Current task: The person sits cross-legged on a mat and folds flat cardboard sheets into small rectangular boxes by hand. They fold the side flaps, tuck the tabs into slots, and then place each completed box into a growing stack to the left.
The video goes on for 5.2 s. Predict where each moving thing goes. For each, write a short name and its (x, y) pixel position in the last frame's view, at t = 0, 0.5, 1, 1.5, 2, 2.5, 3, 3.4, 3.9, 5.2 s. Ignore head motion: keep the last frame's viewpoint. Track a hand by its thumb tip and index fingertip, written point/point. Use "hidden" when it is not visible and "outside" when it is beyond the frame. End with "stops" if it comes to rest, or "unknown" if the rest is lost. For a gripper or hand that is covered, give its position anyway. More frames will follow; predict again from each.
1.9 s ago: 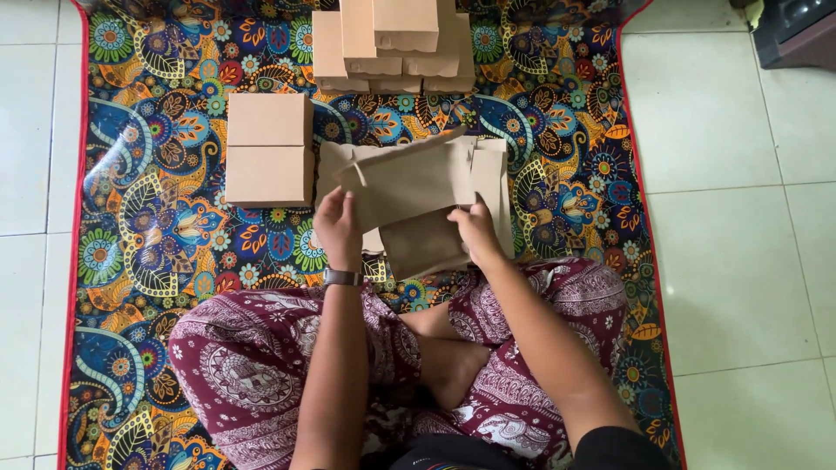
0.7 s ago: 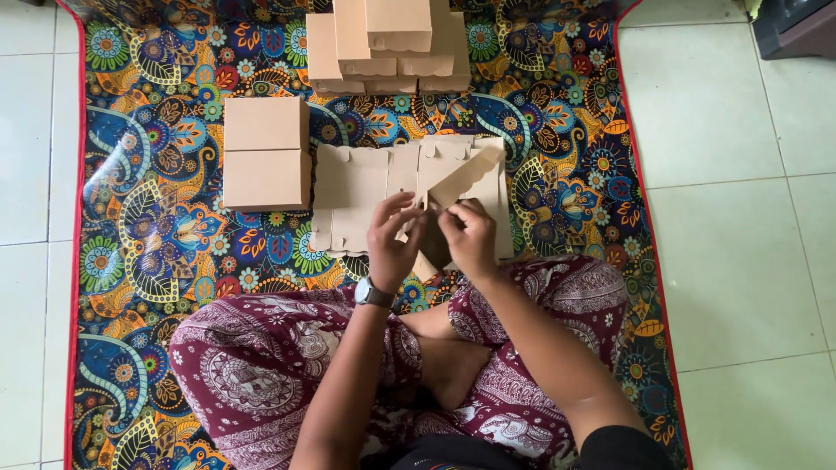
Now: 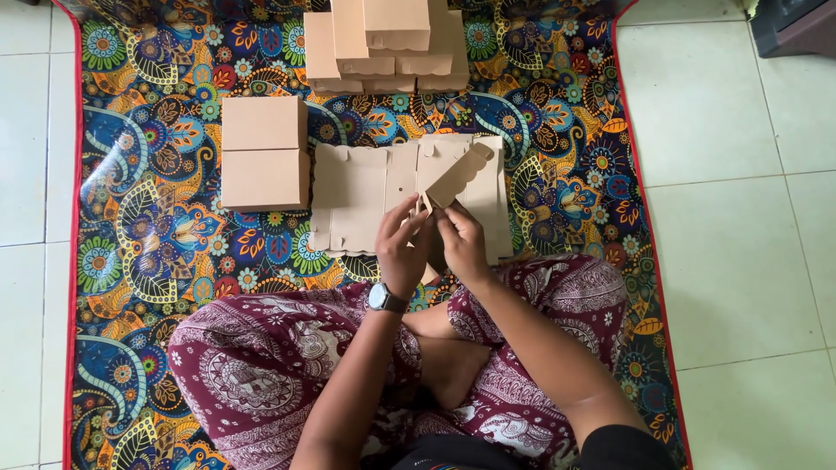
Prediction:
brown cardboard box: (440, 215) (440, 213) (443, 214) (443, 217) (441, 214) (441, 215) (438, 213) (442, 216) (437, 218) (392, 213)
left hand: (429, 217)/(429, 213) (421, 214)/(422, 209) (430, 217)/(431, 215) (433, 220)/(433, 221) (427, 216)/(423, 214) (425, 215)/(419, 197) (424, 220)/(424, 196) (426, 226)/(428, 195) (429, 226)/(422, 195) (421, 212)/(416, 211)
right hand: (435, 213)/(424, 223) (431, 219)/(428, 218) (449, 198)/(451, 210) (442, 200)/(444, 212) (438, 206)/(435, 214) (426, 216)/(426, 217) (432, 210)/(431, 213) (428, 220)/(426, 217) (433, 212)/(431, 208) (431, 214)/(439, 200)

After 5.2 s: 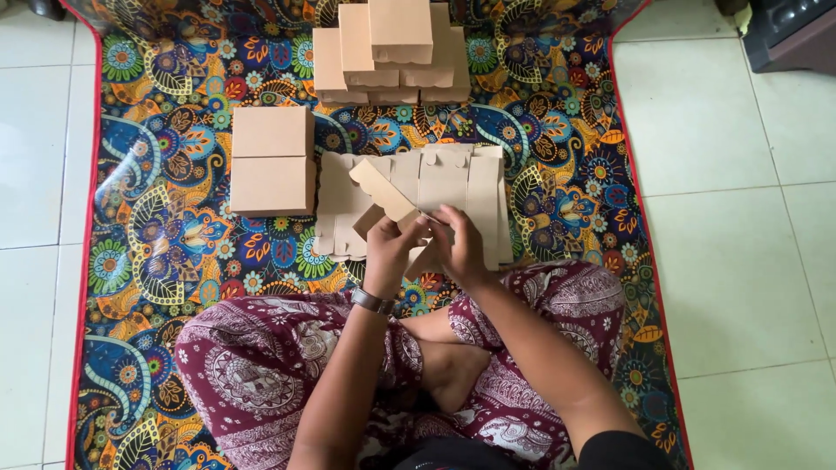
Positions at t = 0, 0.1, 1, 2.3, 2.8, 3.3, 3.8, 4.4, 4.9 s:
brown cardboard box: (395, 219) (395, 219) (393, 213) (415, 210) (417, 203) (417, 201) (422, 207) (415, 208) (416, 205)
left hand: (423, 218)/(418, 218) (419, 221)/(414, 220) (425, 229)/(422, 214) (374, 205)/(376, 167) (366, 204)/(373, 171) (370, 205)/(373, 167) (372, 213)/(385, 183) (363, 217)/(359, 194) (397, 218)/(373, 213)
right hand: (433, 221)/(440, 208) (434, 220)/(434, 214) (435, 220)/(432, 216) (455, 211)/(462, 168) (467, 192)/(459, 155) (456, 190)/(458, 158) (460, 201)/(455, 170) (458, 196)/(460, 196) (445, 213)/(457, 209)

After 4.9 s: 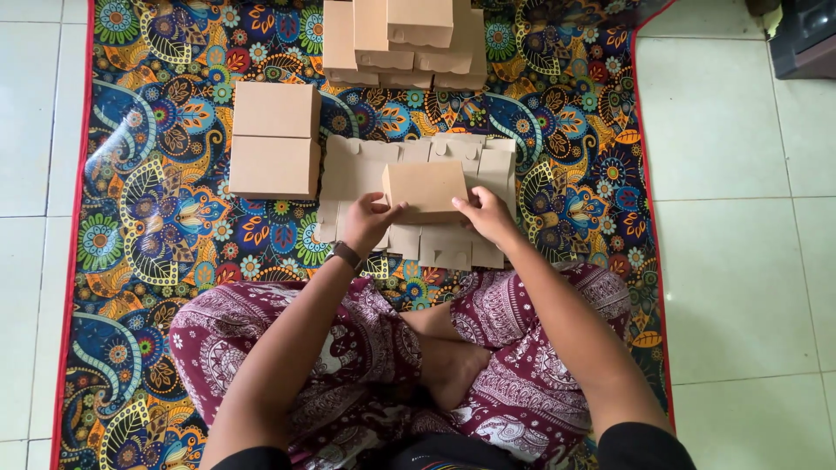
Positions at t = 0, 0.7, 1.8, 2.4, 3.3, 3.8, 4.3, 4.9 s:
brown cardboard box: (426, 192) (433, 182) (431, 180) (403, 190) (270, 257) (272, 229) stops
left hand: (407, 205)/(381, 198) (395, 216)/(378, 176) (417, 207)/(415, 200) (389, 200)/(371, 174) (275, 256)/(235, 223) (282, 230)/(233, 205) (287, 226)/(236, 200) (286, 220)/(232, 197)
right hand: (455, 202)/(467, 198) (437, 214)/(444, 179) (431, 214)/(450, 176) (425, 216)/(434, 183) (454, 224)/(459, 206) stops

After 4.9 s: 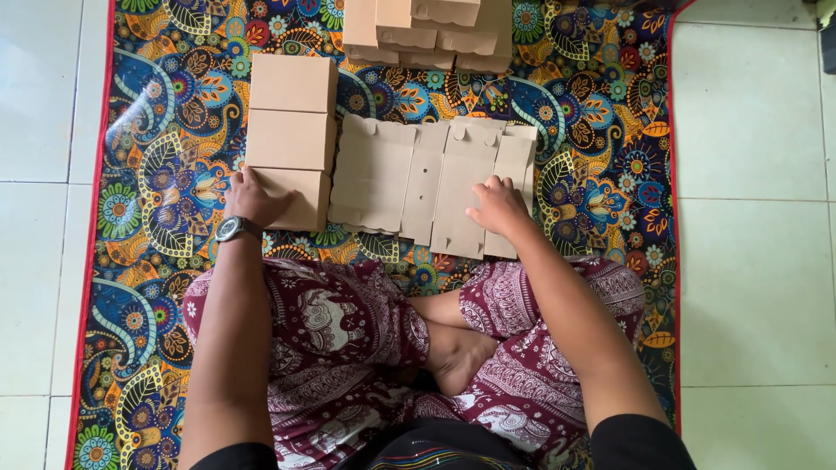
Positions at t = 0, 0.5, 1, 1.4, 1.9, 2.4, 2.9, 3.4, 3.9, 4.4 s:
die-cut cardboard sheet: (430, 183) (430, 183) (435, 182) (433, 183) (443, 184) (446, 186) (449, 185) (451, 179) (453, 178) (459, 178)
left hand: (299, 195)/(247, 168) (319, 198)/(279, 153) (333, 210)/(305, 156) (330, 205)/(304, 154) (333, 197)/(309, 152) (395, 232)/(395, 218) (393, 231)/(396, 221) (458, 231)/(451, 239) (465, 233)/(458, 239) (460, 240)/(456, 244)
right hand: (470, 211)/(476, 192) (448, 227)/(456, 189) (445, 250)/(425, 209) (438, 249)/(432, 213) (451, 247)/(455, 235) (487, 228)/(487, 227) (476, 220)/(484, 223) (477, 232)/(478, 228) (479, 231)/(483, 235) (480, 194)/(482, 204)

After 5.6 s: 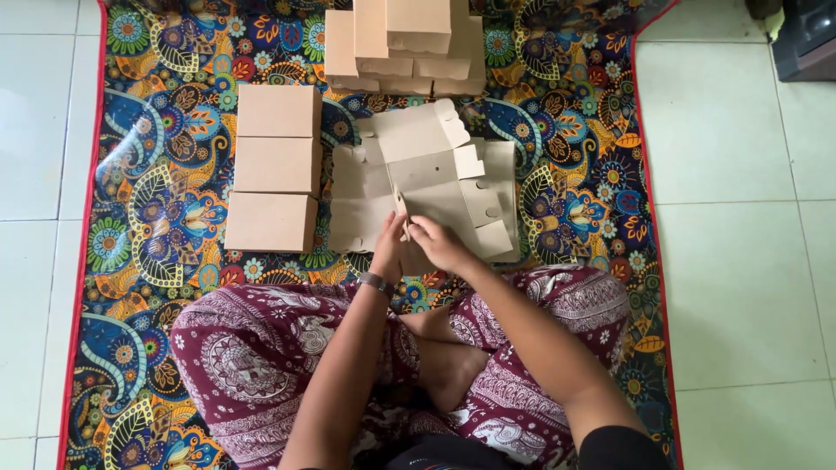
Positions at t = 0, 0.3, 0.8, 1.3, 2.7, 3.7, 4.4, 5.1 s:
die-cut cardboard sheet: (428, 185) (423, 184) (425, 180) (424, 171) (430, 206) (432, 208) (439, 216) (450, 260)
left hand: (403, 208)/(400, 207) (393, 212)/(386, 204) (420, 210)/(408, 191) (436, 219)/(427, 192) (410, 220)/(398, 194) (406, 203)/(410, 175) (406, 196)/(407, 176) (389, 171)/(404, 162)
right hand: (414, 222)/(412, 219) (501, 181)/(499, 184) (455, 196)/(443, 182) (418, 223)/(436, 195) (454, 219)/(458, 189) (456, 205)/(454, 197) (469, 201)/(461, 181) (502, 175)/(498, 156)

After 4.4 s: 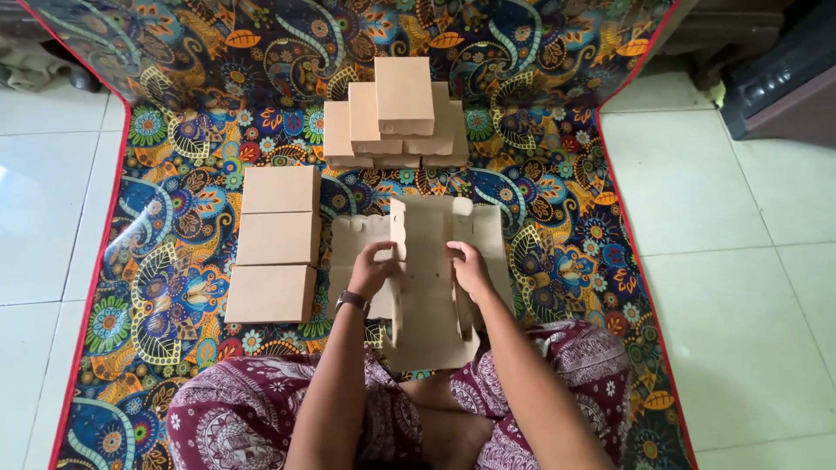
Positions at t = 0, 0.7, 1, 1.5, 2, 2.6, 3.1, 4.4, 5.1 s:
die-cut cardboard sheet: (428, 281) (437, 316) (445, 302) (437, 325) (427, 334) (426, 333) (421, 329) (417, 258) (419, 251)
left hand: (397, 264)/(396, 246) (376, 238)/(390, 230) (396, 300)/(394, 298) (399, 295)/(383, 262) (403, 300)/(393, 264) (401, 296)/(393, 266) (406, 293)/(396, 271) (375, 277)/(375, 265) (407, 318)/(403, 303)
right hand: (455, 265)/(446, 247) (475, 234)/(471, 219) (457, 278)/(453, 278) (453, 257)/(472, 248) (448, 272)/(441, 260) (436, 277)/(439, 271) (445, 276)/(445, 256) (430, 360)/(409, 317) (454, 318)/(441, 303)

